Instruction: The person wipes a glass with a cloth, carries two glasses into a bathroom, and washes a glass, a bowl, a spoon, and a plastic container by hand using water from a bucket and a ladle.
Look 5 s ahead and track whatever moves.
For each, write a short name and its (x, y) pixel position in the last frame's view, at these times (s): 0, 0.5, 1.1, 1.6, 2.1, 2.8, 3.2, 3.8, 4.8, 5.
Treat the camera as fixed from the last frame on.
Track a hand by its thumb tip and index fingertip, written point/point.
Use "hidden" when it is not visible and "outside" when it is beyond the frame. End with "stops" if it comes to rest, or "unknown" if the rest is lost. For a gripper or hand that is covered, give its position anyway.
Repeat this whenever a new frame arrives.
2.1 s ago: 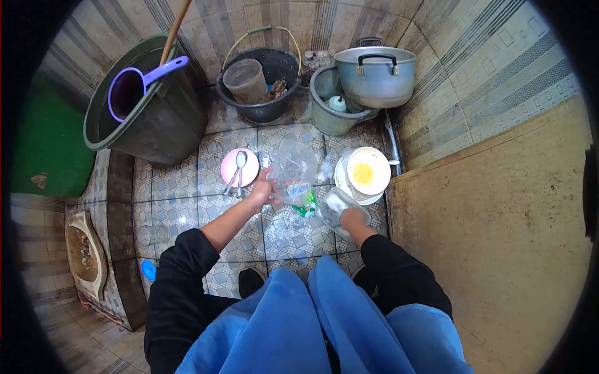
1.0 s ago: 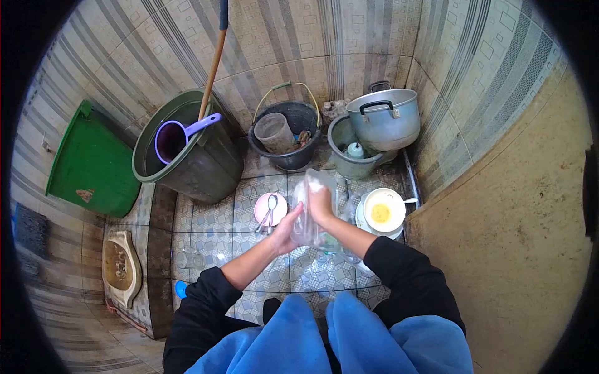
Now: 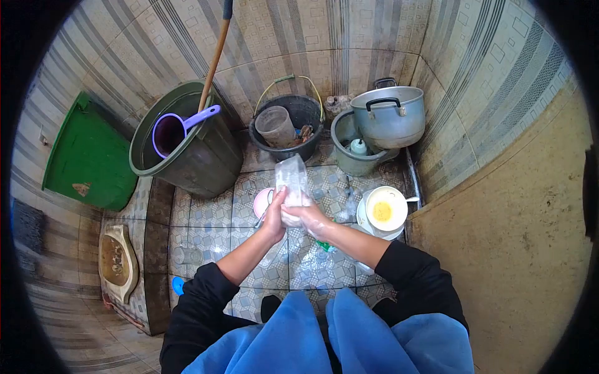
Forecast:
clear plastic container: (293, 187) (312, 202) (304, 205) (313, 200) (303, 192) (300, 190) (299, 188) (305, 209) (289, 195) (279, 187)
soapy sponge: (295, 208) (323, 188) (294, 212) (310, 194) (302, 191) (310, 174) (306, 203) (319, 206) (296, 179) (291, 207)
left hand: (279, 186)/(294, 189) (313, 221)/(296, 179) (284, 192)/(307, 198) (290, 200)/(312, 199) (274, 187)/(304, 188) (284, 191)/(303, 189) (295, 201)/(295, 190) (309, 220)/(288, 178) (271, 184)/(294, 184) (261, 174)/(285, 175)
right hand: (289, 193)/(281, 197) (314, 162)/(301, 179) (285, 221)/(285, 207) (298, 199)/(300, 195) (296, 196)/(296, 181) (302, 186)/(301, 176) (296, 188)/(283, 196) (311, 171)/(289, 190) (288, 194)/(285, 186) (278, 214)/(275, 206)

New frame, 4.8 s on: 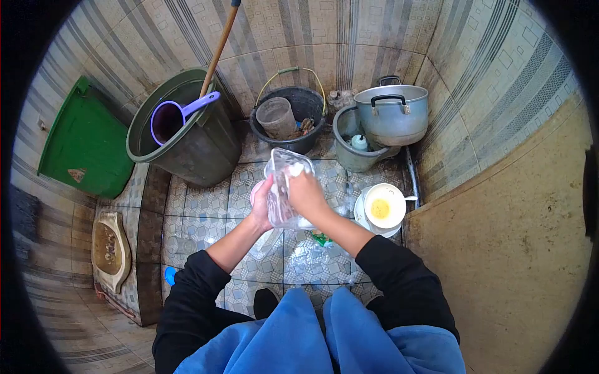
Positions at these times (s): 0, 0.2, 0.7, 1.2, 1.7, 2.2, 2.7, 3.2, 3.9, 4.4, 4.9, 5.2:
clear plastic container: (288, 187) (279, 178) (273, 176) (300, 204) (283, 171) (305, 191) (290, 237) (295, 241) stops
shallow clear plastic container lid: (266, 243) (266, 243) (266, 243) (266, 243) (266, 243) (266, 243) (266, 243) (256, 236) (257, 241) (272, 177) (296, 182) (279, 177)
soapy sponge: (297, 171) (290, 199) (312, 181) (301, 159) (318, 187) (325, 197) (320, 224) hidden hidden (273, 200) (278, 188) (298, 188)
left hand: (271, 175)/(294, 176) (261, 164)/(285, 166) (236, 169)/(271, 163) (285, 174)/(295, 177) (249, 164)/(255, 158) (309, 208)/(309, 205) (278, 257)/(285, 255) (260, 250)/(256, 232) (255, 252)/(246, 237) (268, 215)/(267, 174) (256, 178)/(284, 179) (272, 199)/(269, 169)
right hand: (288, 186)/(285, 178) (277, 206)/(274, 198) (296, 193)/(297, 184) (288, 161)/(294, 162) (306, 179)/(305, 178) (325, 177)/(310, 177) (312, 212)/(312, 226) (308, 251)/(317, 248) (309, 252)/(317, 248) (266, 204)/(269, 190) (269, 201)/(268, 189) (286, 197)/(291, 187)

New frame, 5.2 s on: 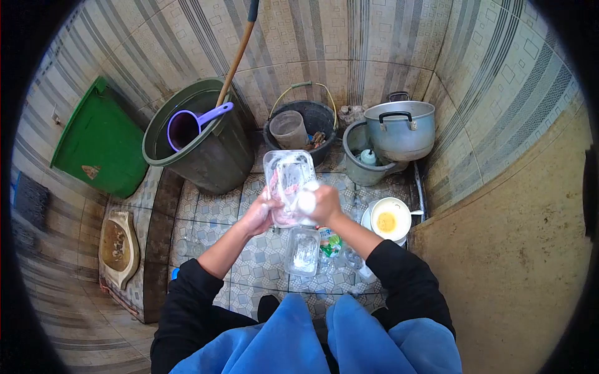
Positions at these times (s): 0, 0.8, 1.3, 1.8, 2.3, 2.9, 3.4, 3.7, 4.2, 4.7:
shallow clear plastic container lid: (290, 187) (279, 179) (305, 218) (303, 212) (280, 229) (187, 179) (179, 168) (184, 174) (304, 172) (323, 186)
soapy sponge: (307, 199) (321, 173) (308, 190) (337, 187) hidden hidden hidden hidden hidden hidden
purple water ladle: (185, 131) (185, 131) (185, 131) (185, 131) (185, 131) (182, 131) (185, 129) (193, 104) (258, 107) (311, 122)
left hand: (283, 208)/(281, 180) (263, 181)/(268, 174) (273, 192)/(304, 197) (290, 198)/(302, 199) (284, 224)/(285, 217) (230, 172)/(234, 164) (226, 167)/(231, 158) (235, 171)/(242, 163) (310, 154)/(314, 162) (323, 184)/(320, 185)
right hand: (296, 206)/(301, 197) (300, 178)/(313, 163) (292, 192)/(297, 191) (322, 189)/(329, 187) (356, 255)/(359, 254) (199, 116)/(209, 108) (194, 125)/(201, 122) (204, 107)/(218, 114) (274, 143)/(276, 128) (310, 167)/(310, 153)

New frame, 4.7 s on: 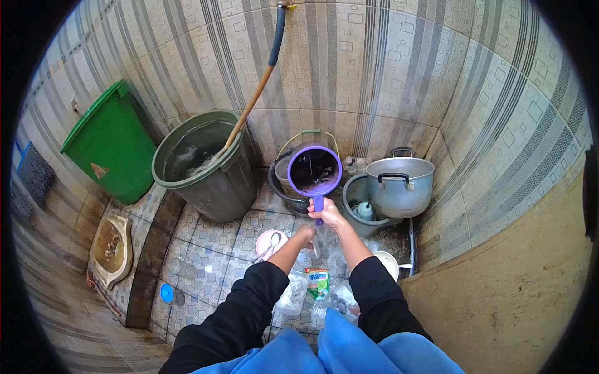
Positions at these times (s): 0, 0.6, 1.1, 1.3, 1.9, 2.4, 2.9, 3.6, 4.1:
shallow clear plastic container lid: (316, 239) (323, 244) (309, 230) (285, 221) (262, 233) (264, 231) (262, 229) (248, 221) (258, 219)
purple water ladle: (314, 172) (318, 173) (319, 175) (331, 213) (207, 141) (201, 146) (201, 146) (196, 147) (197, 130)
green dish soap pouch: (317, 283) (317, 283) (317, 283) (317, 283) (317, 283) (318, 287) (343, 286) (345, 297) (345, 297)
left hand: (318, 232)/(316, 231) (328, 224)/(322, 218) (302, 214)/(299, 209) (275, 217)/(275, 207) (256, 217)/(254, 204) (255, 220)/(252, 210) (254, 215)/(253, 206) (240, 212)/(240, 207) (244, 202)/(247, 199)
right hand: (308, 216)/(309, 202) (306, 207)/(307, 199) (324, 212)/(329, 208) (324, 241)/(327, 240) (226, 169)/(231, 156) (318, 279)/(325, 271) (345, 285)/(354, 288) (207, 161)/(217, 163) (216, 151)/(219, 149)

